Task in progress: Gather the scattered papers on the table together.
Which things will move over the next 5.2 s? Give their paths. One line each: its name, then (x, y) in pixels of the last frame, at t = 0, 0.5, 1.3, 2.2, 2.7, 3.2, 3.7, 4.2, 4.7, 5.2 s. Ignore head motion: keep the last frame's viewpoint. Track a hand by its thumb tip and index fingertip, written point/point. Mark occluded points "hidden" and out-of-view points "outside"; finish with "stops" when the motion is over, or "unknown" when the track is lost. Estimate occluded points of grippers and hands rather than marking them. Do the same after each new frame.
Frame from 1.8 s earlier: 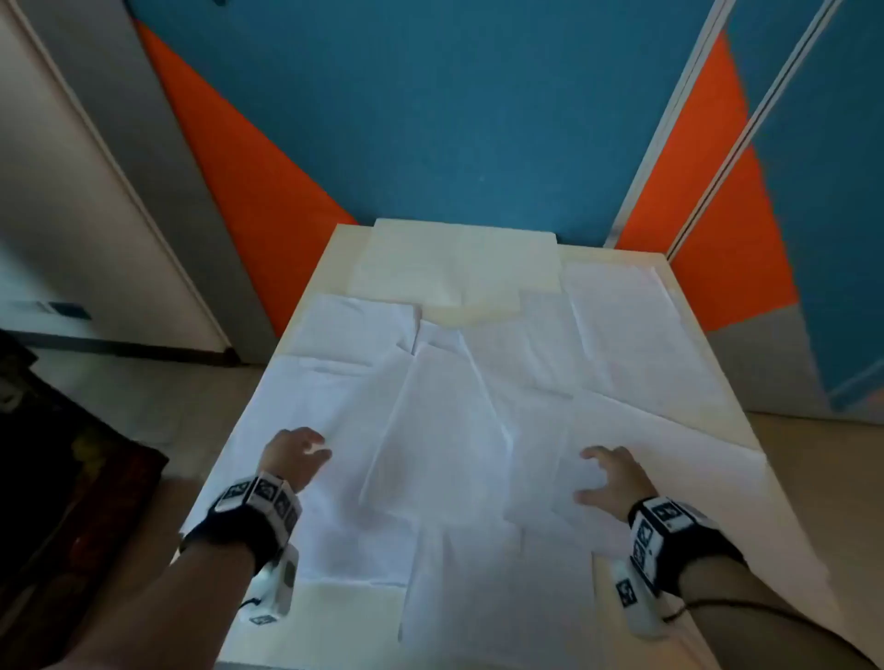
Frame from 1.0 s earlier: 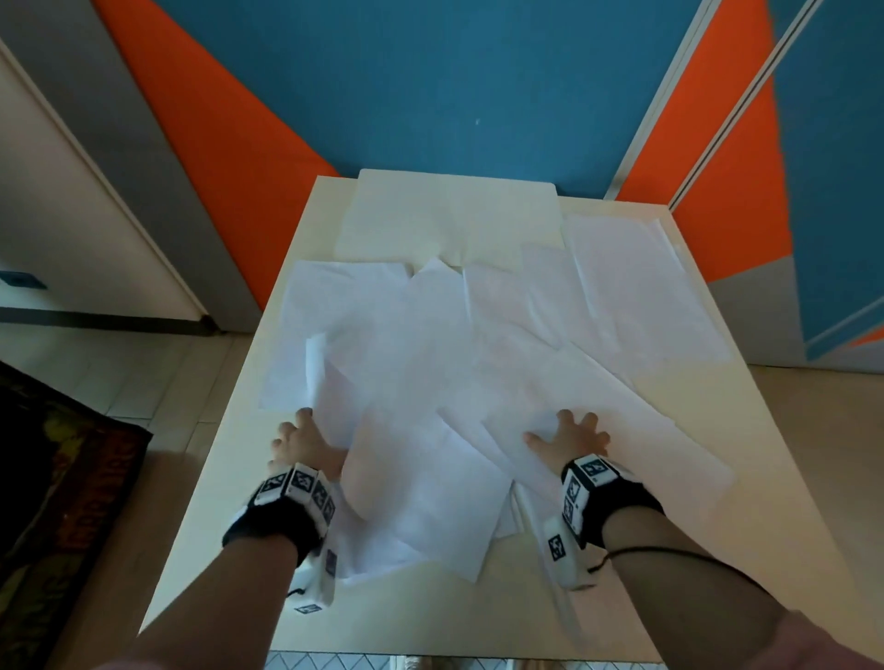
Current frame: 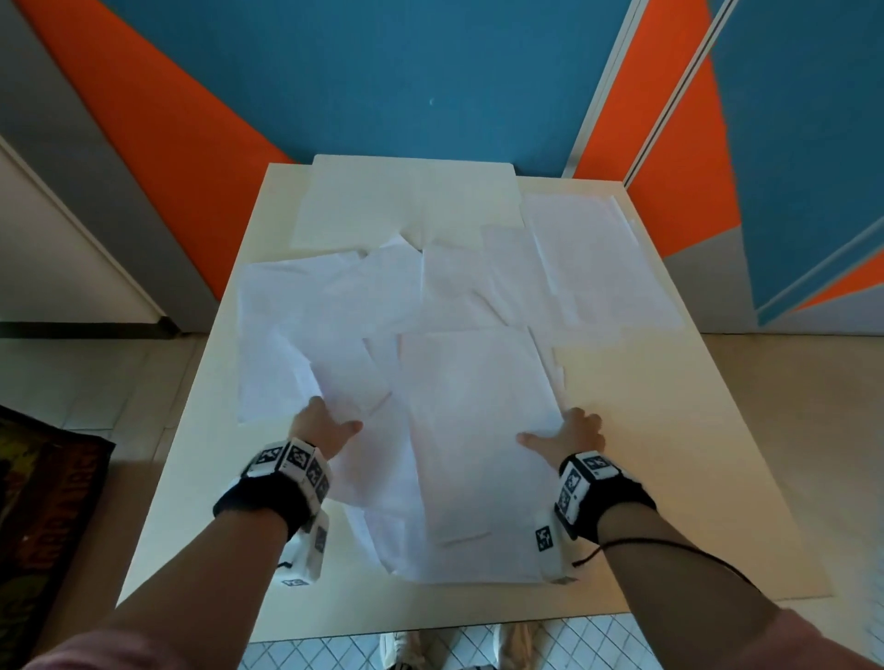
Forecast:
white paper sheets: (449, 387) (445, 383) (450, 375) (457, 380) (449, 388) (444, 398) (462, 405) (461, 407) (460, 402) (466, 399)
left hand: (357, 424)/(318, 414) (314, 337)/(270, 333) (338, 355)/(297, 334) (356, 364)/(317, 350) (337, 360)/(300, 358) (334, 340)/(325, 351) (367, 352)/(318, 352) (383, 387)/(332, 383) (410, 442)/(382, 464) (380, 360)/(367, 364)
right hand: (517, 434)/(571, 418) (529, 411)/(566, 392) (569, 341)/(580, 322) (558, 339)/(557, 353) (571, 341)/(593, 328) (562, 363)/(564, 355) (553, 355)/(575, 350) (555, 373)/(586, 372) (535, 426)/(567, 427) (548, 351)/(558, 359)

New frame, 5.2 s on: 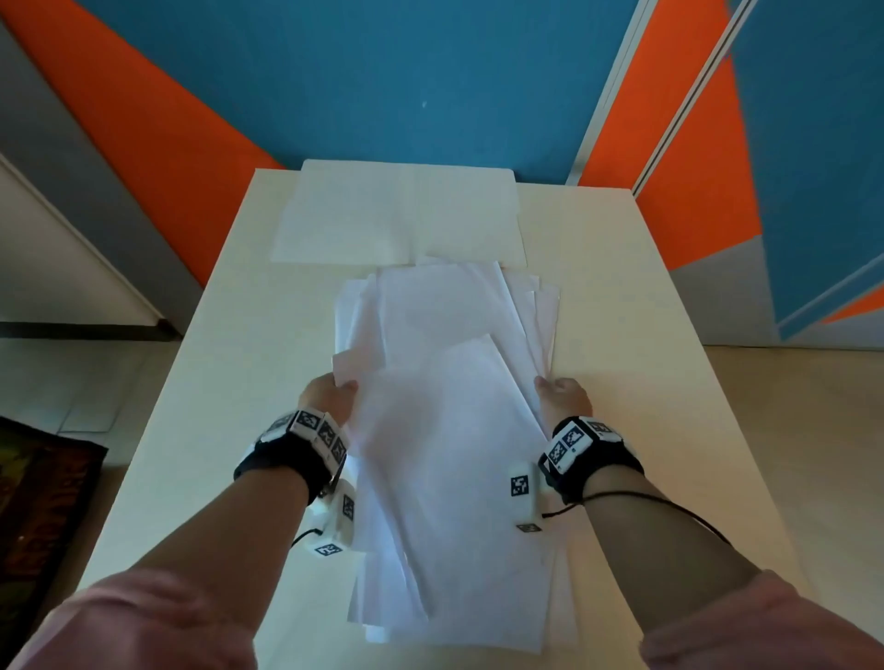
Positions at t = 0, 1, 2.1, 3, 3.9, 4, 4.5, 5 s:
white paper sheets: (449, 428) (455, 426) (450, 437) (458, 430) (459, 408) (460, 413) (469, 428) (457, 394)
left hand: (354, 387)/(342, 388) (376, 356)/(360, 357) (345, 388)/(328, 408) (395, 366)/(355, 363) (399, 363)/(395, 358) (403, 360)/(393, 356) (404, 359)/(371, 342) (282, 444)/(240, 455)
right hand: (537, 380)/(550, 387) (505, 366)/(515, 348) (525, 399)/(529, 397) (505, 379)/(541, 353) (503, 375)/(506, 358) (503, 374)/(504, 355) (514, 384)/(521, 369) (524, 389)/(546, 390)

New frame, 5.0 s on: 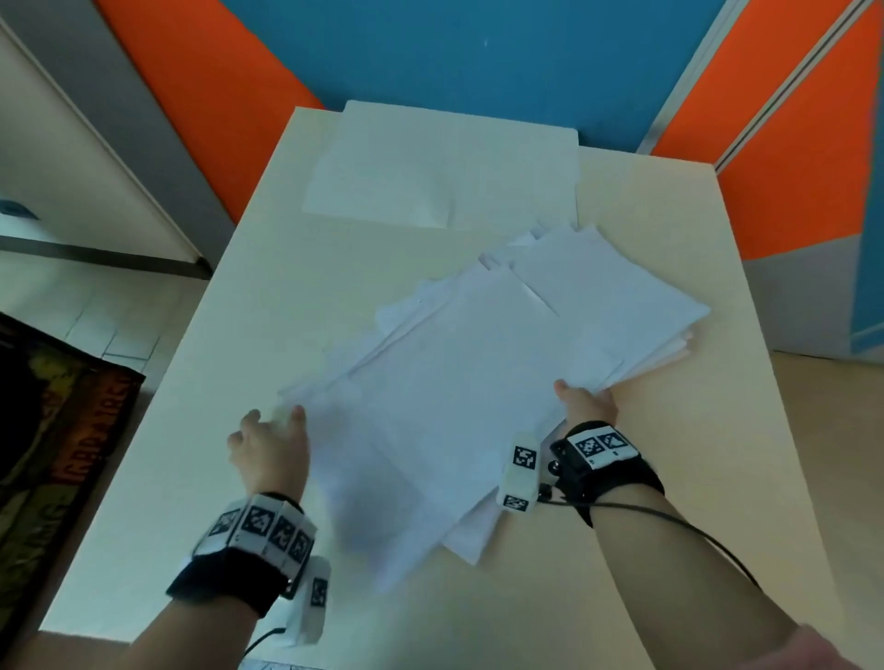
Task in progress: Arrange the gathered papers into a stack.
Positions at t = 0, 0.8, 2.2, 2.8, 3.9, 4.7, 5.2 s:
white paper sheets: (483, 380) (463, 367) (483, 366) (494, 416) (477, 433) (496, 417) (494, 420)
left hand: (296, 410)/(255, 414) (332, 379)/(281, 386) (439, 298)/(410, 310) (447, 348)/(420, 324) (429, 386)/(418, 378) (390, 378)/(378, 352) (389, 401)/(377, 405)
right hand: (557, 383)/(582, 385) (596, 321)/(649, 314) (558, 394)/(565, 416) (555, 424)/(582, 424) (544, 421)/(555, 406) (580, 391)/(594, 391) (578, 442)/(590, 457)

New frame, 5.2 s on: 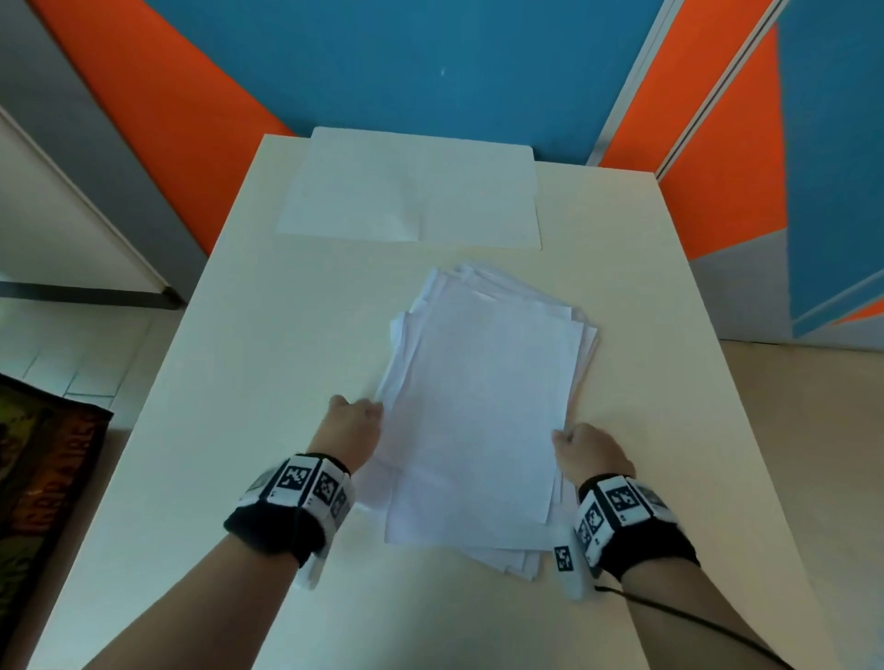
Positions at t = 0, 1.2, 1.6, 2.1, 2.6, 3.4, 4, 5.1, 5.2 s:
white paper sheets: (478, 414) (500, 307) (520, 195) (525, 223) (513, 247) (517, 253) (517, 266) (466, 314) (464, 339)
left hand: (377, 404)/(365, 410) (430, 318)/(425, 300) (445, 244)/(428, 202) (448, 231)/(422, 196) (440, 244)/(406, 194) (489, 170)/outside (527, 199)/(543, 172) (399, 318)/(388, 283) (398, 334)/(387, 306)
right hand: (557, 428)/(569, 442) (540, 310)/(567, 299) (555, 271)/(578, 234) (552, 276)/(580, 269) (561, 280)/(580, 247) (559, 284)/(579, 263) (561, 288)/(572, 272) (544, 336)/(558, 319) (539, 359)/(550, 341)

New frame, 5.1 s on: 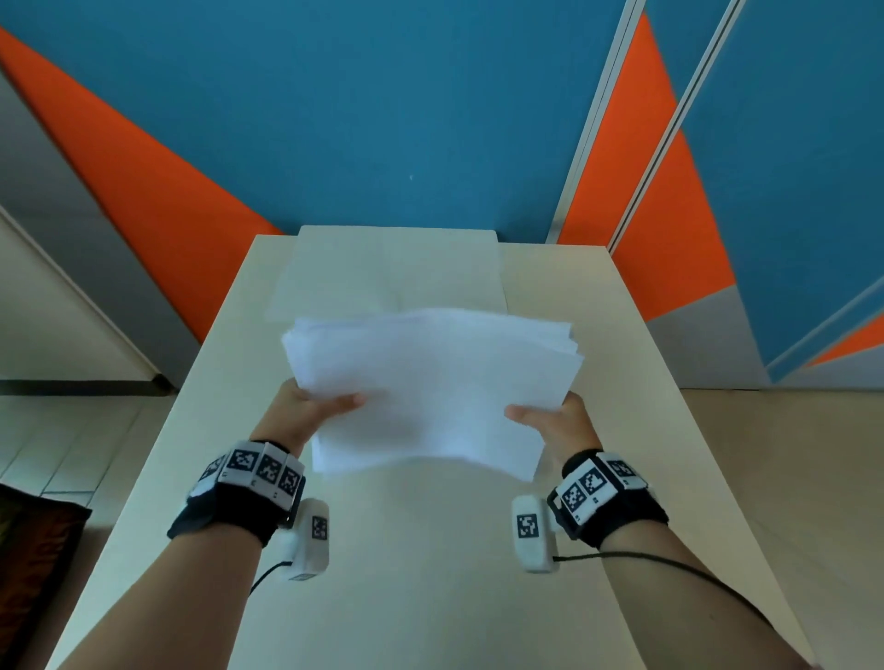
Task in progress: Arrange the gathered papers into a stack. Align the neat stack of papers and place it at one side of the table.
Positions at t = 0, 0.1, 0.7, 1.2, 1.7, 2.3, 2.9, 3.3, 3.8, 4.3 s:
white paper sheets: (432, 391) (433, 414) (428, 396) (435, 356) (443, 360) (462, 383) (466, 382) (468, 385) (473, 384) (460, 389)
left hand: (368, 400)/(360, 367) (369, 415)/(361, 388) (356, 389)/(351, 390) (371, 420)/(361, 397) (391, 358)/(387, 341) (363, 290)/(371, 311) (384, 273)/(384, 293) (376, 278)/(389, 294) (422, 368)/(418, 351) (468, 336)/(464, 337)
right hand: (507, 406)/(517, 389) (506, 427)/(513, 410) (504, 420)/(506, 405) (499, 373)/(507, 367) (502, 368)/(508, 359) (550, 341)/(559, 317) (577, 306)/(598, 308) (569, 314)/(564, 324) (530, 380)/(533, 381) (507, 349)/(514, 293)

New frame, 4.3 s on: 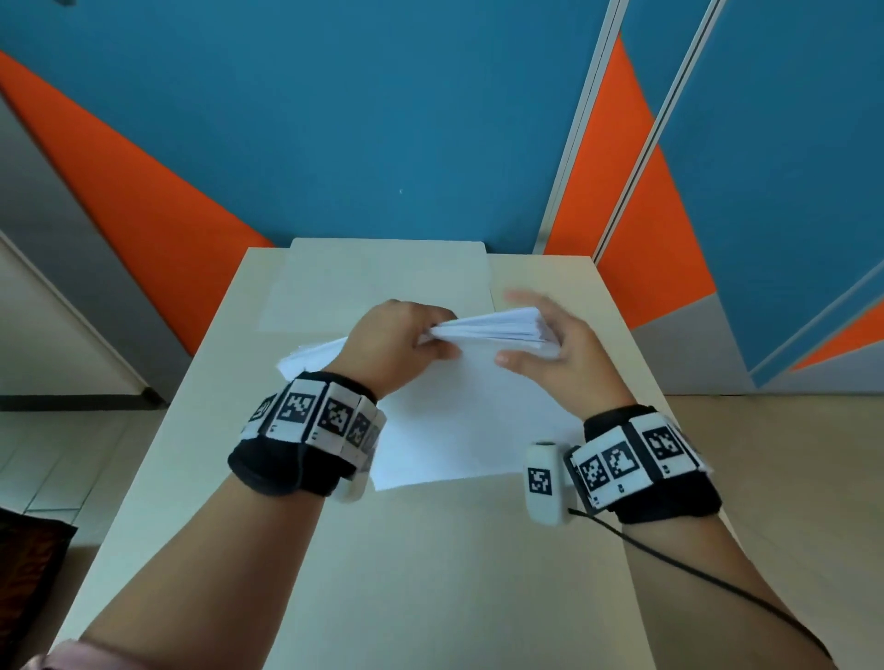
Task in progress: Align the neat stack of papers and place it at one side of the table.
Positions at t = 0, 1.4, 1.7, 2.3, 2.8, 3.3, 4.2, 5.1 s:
white paper sheets: (449, 394) (449, 374) (447, 345) (444, 387) (448, 356) (442, 377) (444, 381) (461, 345)
left hand: (455, 342)/(452, 343) (371, 405)/(365, 391) (372, 389)/(367, 379) (364, 383)/(359, 389) (363, 301)/(300, 246) (408, 383)/(395, 356) (386, 338)/(380, 325) (409, 356)/(408, 341)
right hand: (493, 354)/(499, 300) (528, 385)/(529, 389) (516, 388)/(524, 385) (540, 417)/(553, 384) (509, 337)/(505, 332) (491, 398)/(497, 375) (506, 335)/(532, 310) (508, 359)/(506, 345)

